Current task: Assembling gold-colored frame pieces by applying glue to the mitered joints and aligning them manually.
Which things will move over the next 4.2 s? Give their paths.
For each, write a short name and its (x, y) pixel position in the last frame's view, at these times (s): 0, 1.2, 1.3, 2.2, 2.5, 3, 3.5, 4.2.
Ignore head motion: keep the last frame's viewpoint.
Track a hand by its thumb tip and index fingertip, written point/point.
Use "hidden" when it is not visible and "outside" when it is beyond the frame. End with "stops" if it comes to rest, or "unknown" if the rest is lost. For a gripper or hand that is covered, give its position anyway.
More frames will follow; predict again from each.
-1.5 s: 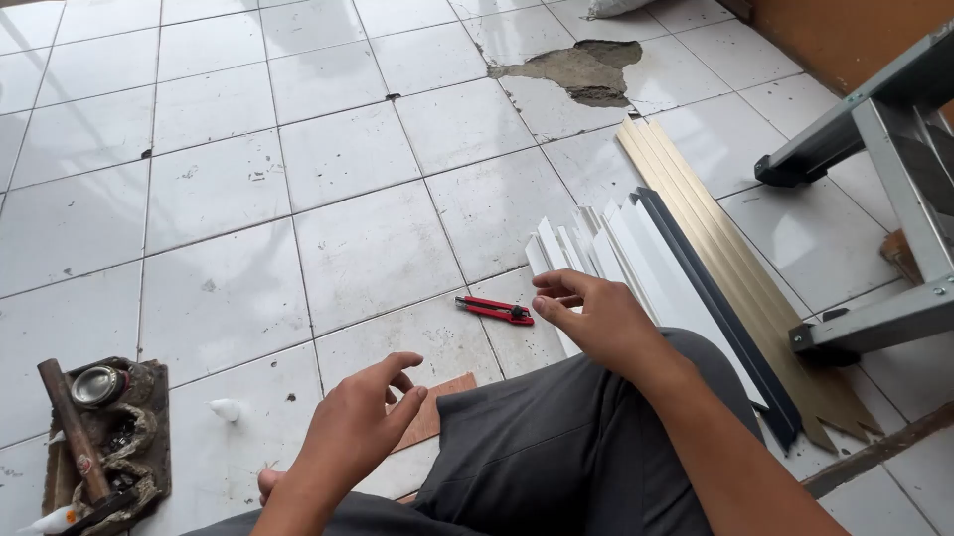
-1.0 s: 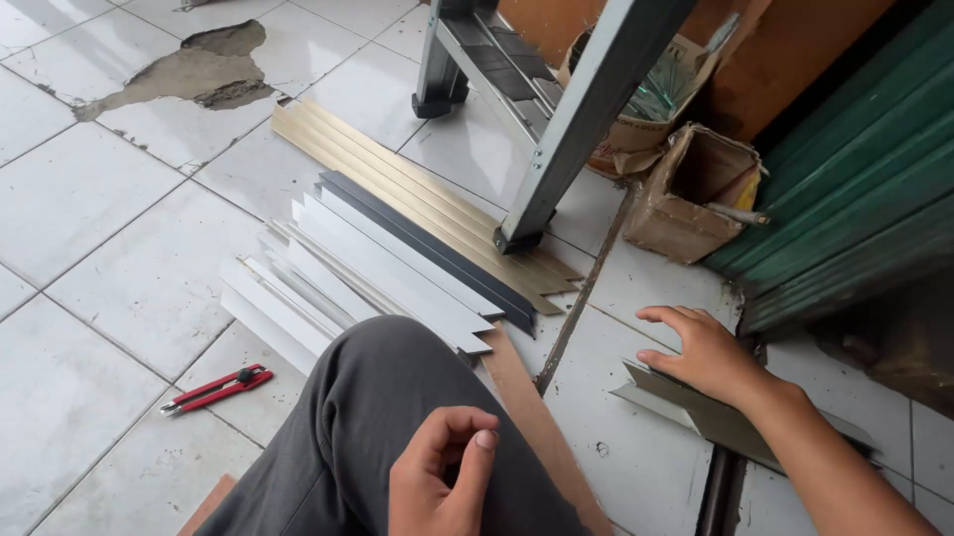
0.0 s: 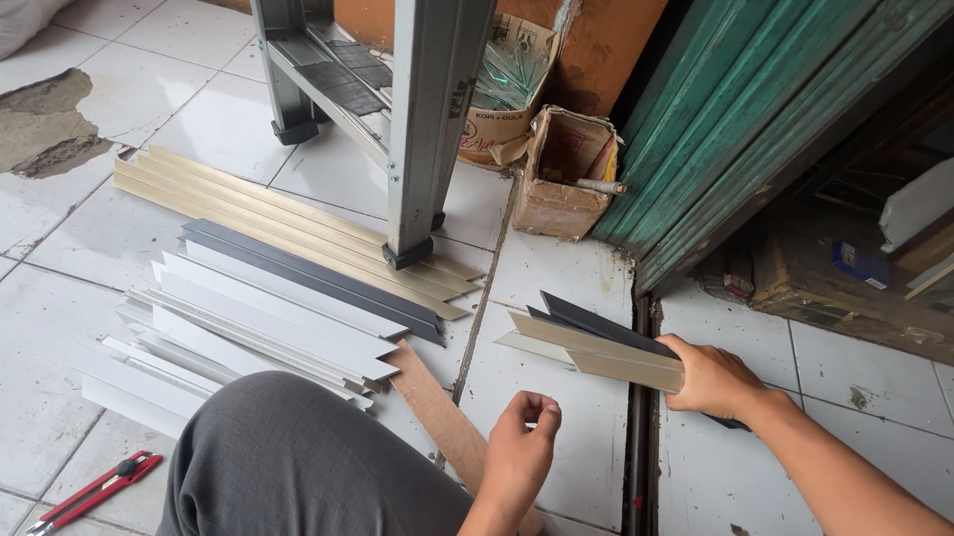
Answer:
bundle of gold and black frame strips: (626, 356) outside outside outside outside outside outside outside
left hand: (549, 412)/(557, 417) outside outside outside outside outside outside outside
right hand: (680, 405)/(660, 353) outside outside outside outside outside outside outside

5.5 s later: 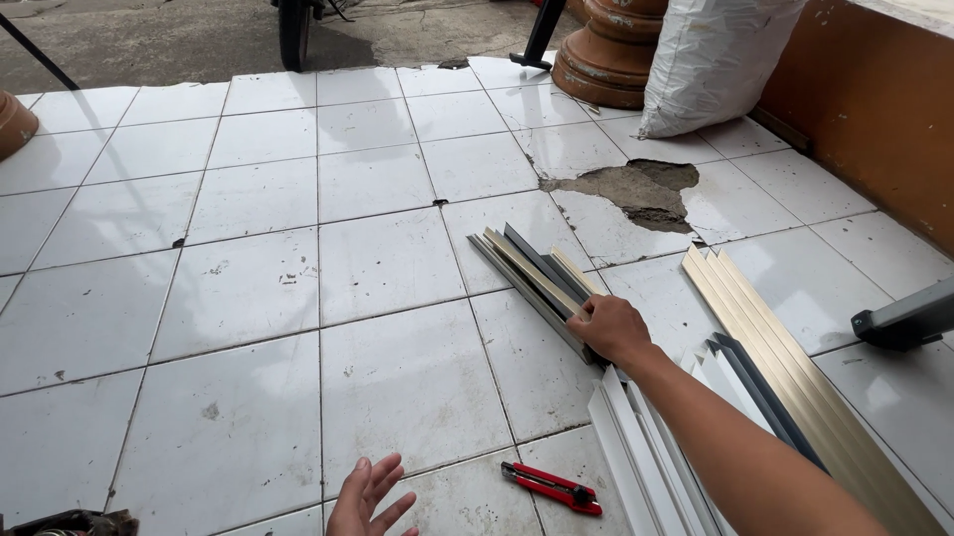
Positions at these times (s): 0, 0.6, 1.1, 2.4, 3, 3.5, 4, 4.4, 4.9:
long gold mitered frame strip: (540, 281) (387, 416) (468, 419) (440, 447) (450, 446) (362, 457) (333, 480) stops
left hand: (361, 460)/(396, 461) outside/(388, 517) outside (394, 530)/(388, 535) outside/(386, 506) (382, 529)/(355, 473) outside/(435, 516) (428, 515)/(431, 494) (415, 503)/(419, 479)
right hand: (575, 323)/(587, 325) outside (562, 405)/(534, 387) (506, 432)/(517, 412) (551, 404)/(537, 413) (457, 514)/(461, 510) (591, 362)/(587, 365) (631, 320)/(635, 321) (625, 318)/(633, 319)

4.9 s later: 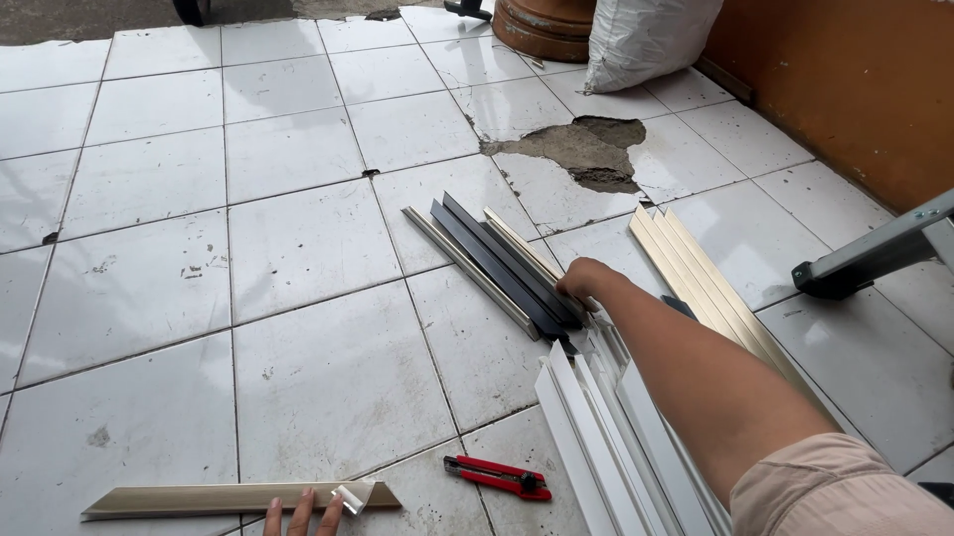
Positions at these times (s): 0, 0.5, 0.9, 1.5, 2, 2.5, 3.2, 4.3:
short gold mitered frame strip: (535, 258) (525, 260) (367, 458) (334, 453) (303, 472) (303, 477) (310, 460) (353, 427)
left hand: (341, 520)/(343, 494) outside/(335, 515) outside outside outside outside outside outside
right hand: (560, 288)/(569, 288) (542, 273)/(530, 276) (369, 528)/(376, 523) outside/(346, 529) outside outside outside outside

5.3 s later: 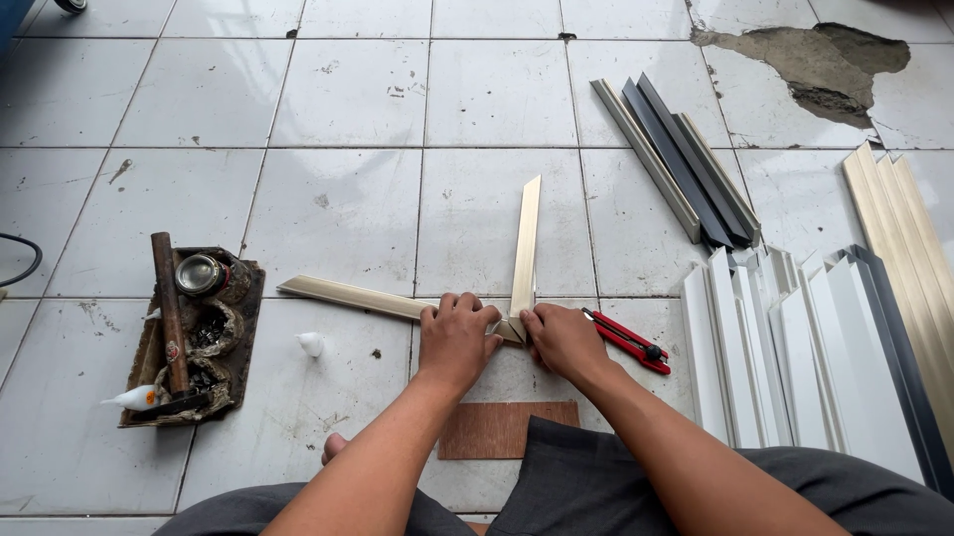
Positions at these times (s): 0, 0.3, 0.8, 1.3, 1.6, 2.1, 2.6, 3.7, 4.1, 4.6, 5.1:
long gold mitered frame strip: (400, 307) (397, 307) (393, 309) (393, 309) (393, 309) (393, 309) (393, 309) (399, 312) (392, 323) (387, 341) (384, 341)
short gold mitered frame strip: (526, 256) (529, 257) (517, 257) (517, 257) (517, 257) (517, 257) (517, 257) (517, 257) (518, 258) (502, 259) (502, 259)
small white glue bottle: (312, 344) (312, 344) (312, 344) (297, 348) (350, 339) (629, 285) (616, 276) stops
left hand: (493, 337)/(493, 321) (491, 338)/(491, 323) (466, 364)/(471, 333) (399, 333)/(406, 306) (390, 286)/(395, 276) (461, 295)/(468, 293) (474, 287)/(480, 286) (486, 351)/(485, 316) (492, 341)/(489, 324) stops
right hand: (527, 315)/(532, 341) (524, 316)/(530, 340) (413, 339)/(419, 351) (268, 381)/(244, 352) (318, 370)/(315, 358) (620, 301)/(627, 282) (606, 292)/(616, 267) (534, 324)/(532, 352) (519, 317)/(525, 346) (512, 319)/(519, 342) (509, 321)/(517, 342)

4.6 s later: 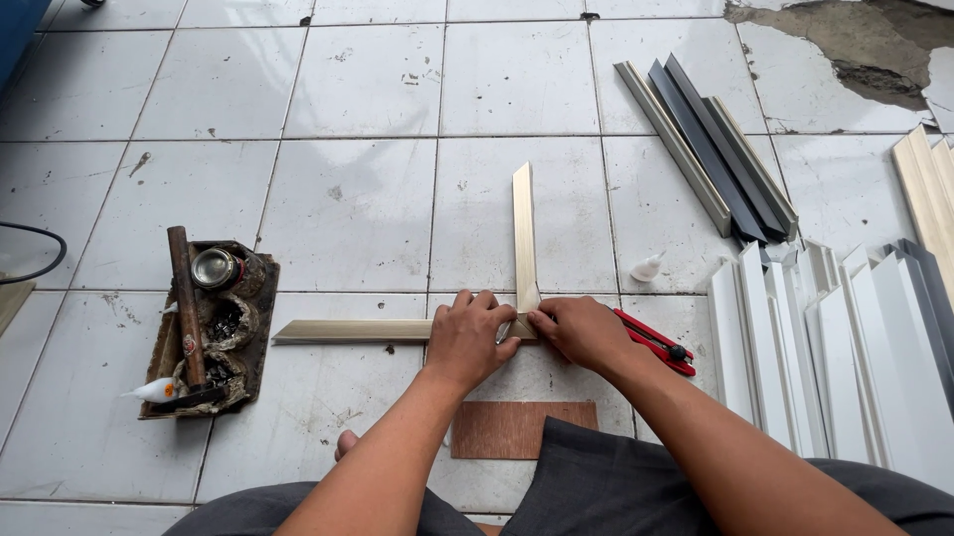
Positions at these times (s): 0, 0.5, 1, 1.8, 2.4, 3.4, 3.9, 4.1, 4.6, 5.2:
right hand: (536, 314)/(542, 337) (533, 315)/(541, 337) (529, 315)/(535, 337) (531, 318)/(538, 338) (539, 333)/(543, 345) (534, 332)/(543, 358) (534, 324)/(543, 358) (529, 329)/(542, 345) (531, 317)/(535, 339) (526, 317)/(532, 339)

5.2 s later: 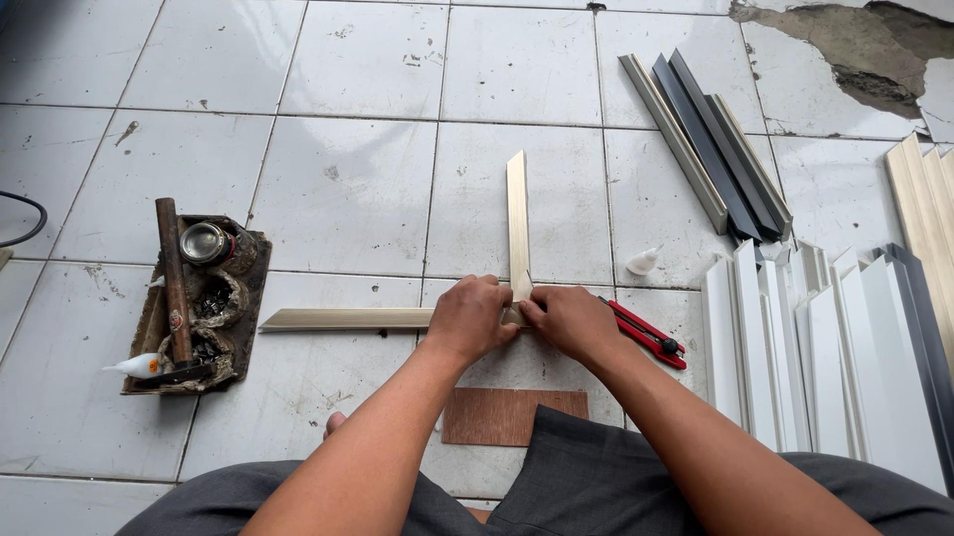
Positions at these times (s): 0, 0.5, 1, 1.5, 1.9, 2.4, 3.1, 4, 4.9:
long gold mitered frame strip: (396, 317) (394, 321) (391, 321) (391, 323) (391, 343) (391, 341) (391, 349) (395, 349) (397, 344)
short gold mitered frame strip: (519, 237) (517, 236) (515, 237) (514, 237) (502, 235) (502, 233) (497, 234) (500, 227) (494, 225)
small white glue bottle: (642, 262) (642, 262) (642, 262) (642, 262) (642, 262) (642, 262) (642, 262) (642, 262) (621, 247)
left hand: (512, 325)/(504, 308) (512, 327)/(510, 306) (511, 317)/(524, 302) (512, 320)/(525, 310) (516, 325)/(527, 310) (516, 324)/(528, 306) (515, 325)/(528, 305) (519, 319)/(530, 305) (518, 312)/(530, 295)
right hand: (527, 301)/(531, 323) (529, 303)/(534, 321) (529, 310)/(536, 327) (526, 312)/(537, 335) (537, 317)/(538, 333) (540, 323)/(541, 342) (543, 317)/(534, 340) (711, 166)/(715, 231) (614, 253)/(612, 245)

